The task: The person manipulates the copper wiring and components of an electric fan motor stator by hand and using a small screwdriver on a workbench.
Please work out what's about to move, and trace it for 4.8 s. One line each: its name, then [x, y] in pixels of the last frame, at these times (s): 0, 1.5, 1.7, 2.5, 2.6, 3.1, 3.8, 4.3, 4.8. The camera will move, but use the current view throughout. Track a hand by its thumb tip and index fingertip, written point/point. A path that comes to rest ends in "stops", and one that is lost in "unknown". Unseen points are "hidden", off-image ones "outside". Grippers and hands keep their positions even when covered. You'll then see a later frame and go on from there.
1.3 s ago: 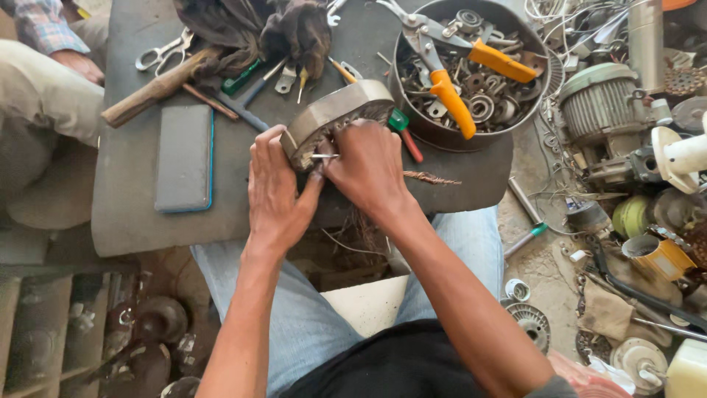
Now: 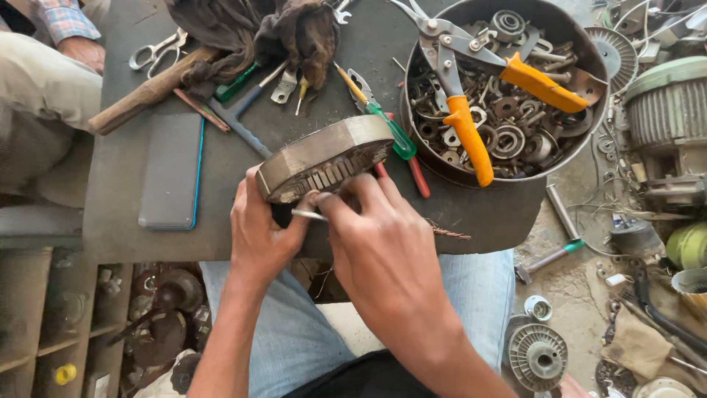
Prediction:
small yellow-handled screwdriver: [326, 218] [318, 191] [321, 190] [322, 188] [322, 188] [323, 187] [312, 194] [324, 185] [333, 185]
left hand: [313, 195]/[287, 169] [303, 189]/[238, 152] [303, 189]/[242, 152] [306, 191]/[270, 169] [304, 190]/[272, 172] [300, 193]/[275, 177] [298, 190]/[264, 176] [311, 196]/[281, 176] [311, 201]/[275, 176]
right hand: [338, 220]/[325, 193] [303, 192]/[313, 180] [307, 186]/[318, 176] [305, 177]/[314, 186] [305, 175]/[317, 187] [306, 182]/[325, 183] [309, 181]/[328, 183] [330, 190]/[340, 179] [309, 184]/[340, 184]

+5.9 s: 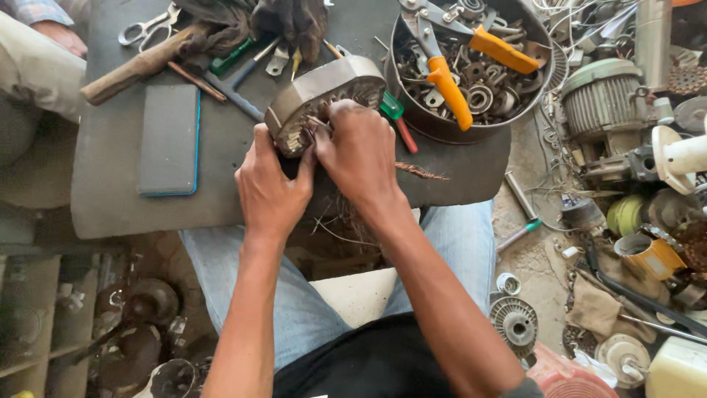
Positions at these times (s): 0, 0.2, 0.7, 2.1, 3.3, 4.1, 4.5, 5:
metal fan motor stator with copper windings: [324, 103] [326, 106] [327, 100] [304, 115] [317, 120] [320, 128] [320, 128] [324, 116]
small yellow-handled screwdriver: [326, 126] [332, 136] [325, 125] [246, 7] [251, 10] [252, 0] outside [362, 166]
left hand: [310, 147]/[276, 125] [308, 150]/[271, 117] [306, 154]/[294, 123] [276, 129]/[292, 91] [275, 136]/[302, 94] [257, 97]/[262, 73] [261, 110]/[253, 89] [298, 160]/[256, 109]
right hand: [316, 126]/[331, 126] [316, 133]/[325, 123] [316, 126]/[331, 126] [268, 19]/[263, 10] [284, 28]/[280, 15] [279, 20]/[277, 3] outside [341, 146]/[339, 124]

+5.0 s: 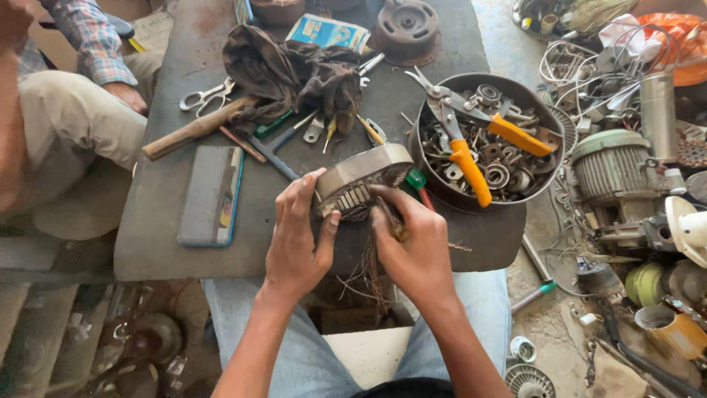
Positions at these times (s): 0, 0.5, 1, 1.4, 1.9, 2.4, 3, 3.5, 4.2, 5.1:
small yellow-handled screwdriver: [395, 227] [390, 265] [401, 303] [400, 300] [459, 246] [324, 114] [330, 104] [334, 101] stops
left hand: [335, 216]/[307, 174] [331, 219]/[311, 174] [350, 253]/[329, 239] [363, 239]/[365, 226] [378, 242]/[364, 247] [382, 285]/[377, 282] [392, 299]/[398, 315] [359, 303]/[365, 307] [370, 274]/[393, 260] [434, 327]/[406, 286]
right hand: [378, 208]/[377, 188] [383, 258]/[376, 244] [389, 290]/[383, 272] [387, 293]/[384, 276] [436, 214]/[436, 207] [303, 99]/[315, 93] [312, 96]/[325, 94] [317, 92]/[329, 78] [324, 85]/[336, 84] [325, 82]/[335, 87]

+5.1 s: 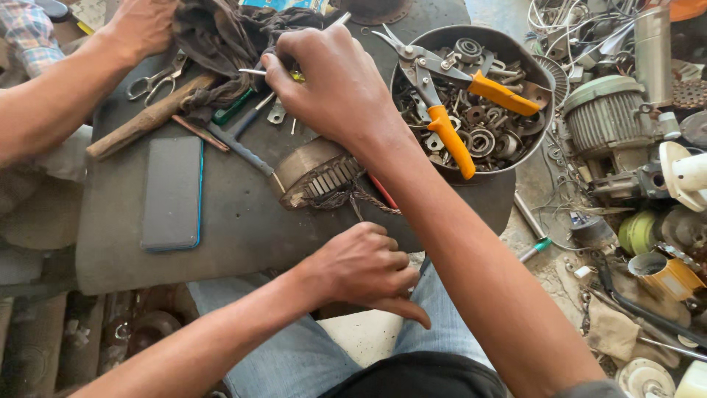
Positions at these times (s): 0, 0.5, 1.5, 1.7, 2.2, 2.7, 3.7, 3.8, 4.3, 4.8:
small yellow-handled screwdriver: [285, 75] [284, 80] [388, 230] [373, 263] [406, 256] [397, 256] [344, 226] [347, 224] [337, 205] [337, 198]
left hand: [417, 318]/[387, 277] [447, 269]/[428, 281] [326, 223]/[266, 164] [325, 223]/[263, 165] [326, 220]/[254, 166] [327, 217]/[256, 166] [318, 213]/[261, 166] [317, 212]/[263, 166] [315, 211]/[267, 165] [316, 207]/[271, 166]
right hand: [267, 57]/[282, 62] [262, 65]/[277, 68] [343, 205]/[357, 194] [346, 249]/[360, 227] [392, 254]/[382, 230] [382, 260]/[385, 220] [336, 221]/[336, 211] [341, 218]/[340, 211] [337, 202]/[327, 201] [341, 188]/[330, 190]

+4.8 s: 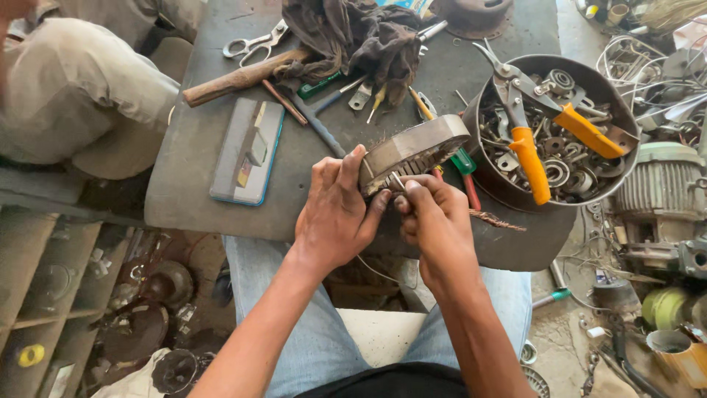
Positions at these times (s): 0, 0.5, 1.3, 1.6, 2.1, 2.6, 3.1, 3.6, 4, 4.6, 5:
metal fan motor stator with copper windings: [412, 154] [414, 155] [407, 156] [410, 157] [410, 156] [406, 151] [407, 156] [407, 151] [406, 146] [403, 152] [399, 144]
small yellow-handled screwdriver: [405, 192] [426, 224] [405, 197] [410, 198] [411, 192] [404, 183] [408, 190] [400, 184] [407, 176] [408, 179] [409, 163]
left hand: [384, 197]/[358, 146] [387, 198]/[359, 148] [381, 198]/[356, 145] [384, 198]/[358, 147] [388, 197]/[361, 145] [385, 192]/[360, 140] [387, 196]/[366, 140] [390, 191]/[368, 150] [390, 189]/[366, 162] [387, 178]/[361, 163] [392, 178]/[362, 164]
right hand: [413, 183]/[400, 184] [409, 212]/[409, 206] [393, 193]/[396, 179] [398, 193]/[403, 175] [400, 176]/[408, 173] [398, 168]/[415, 176] [396, 175]/[409, 176] [397, 172]/[414, 175] [406, 170]/[416, 166] [395, 168]/[407, 166] [402, 150]/[416, 150]

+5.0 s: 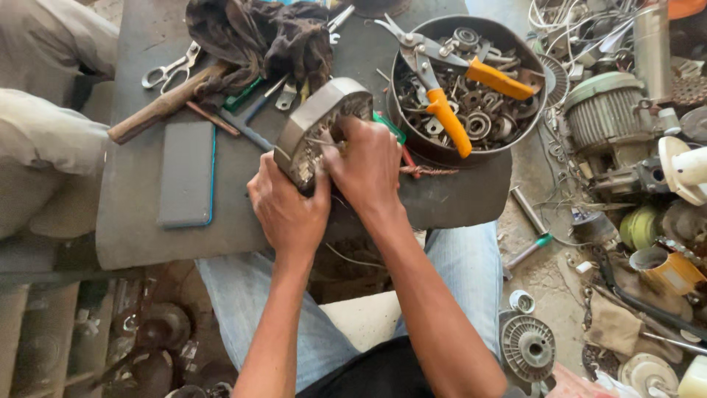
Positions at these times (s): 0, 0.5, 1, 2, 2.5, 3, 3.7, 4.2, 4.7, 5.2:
metal fan motor stator with copper windings: [325, 132] [331, 139] [334, 138] [330, 139] [338, 140] stops
small yellow-handled screwdriver: [336, 146] [411, 187] [424, 271] [370, 191] [382, 209] [408, 237] [378, 204] [350, 197] [348, 185] [351, 179]
left hand: [323, 164]/[291, 157] [324, 165]/[290, 153] [326, 166]/[287, 151] [360, 267]/[366, 249] [315, 176]/[311, 146] [306, 171]/[304, 145] [322, 182]/[276, 144] [322, 185]/[276, 137] [318, 182]/[274, 135] [317, 180]/[273, 133]
right hand: [326, 135]/[340, 132] [380, 177]/[373, 158] [401, 253]/[390, 236] [355, 185]/[361, 179] [378, 214]/[373, 199] [410, 239]/[397, 229] [371, 211]/[371, 179] [342, 200]/[339, 177] [335, 182]/[337, 163] [329, 182]/[342, 172]

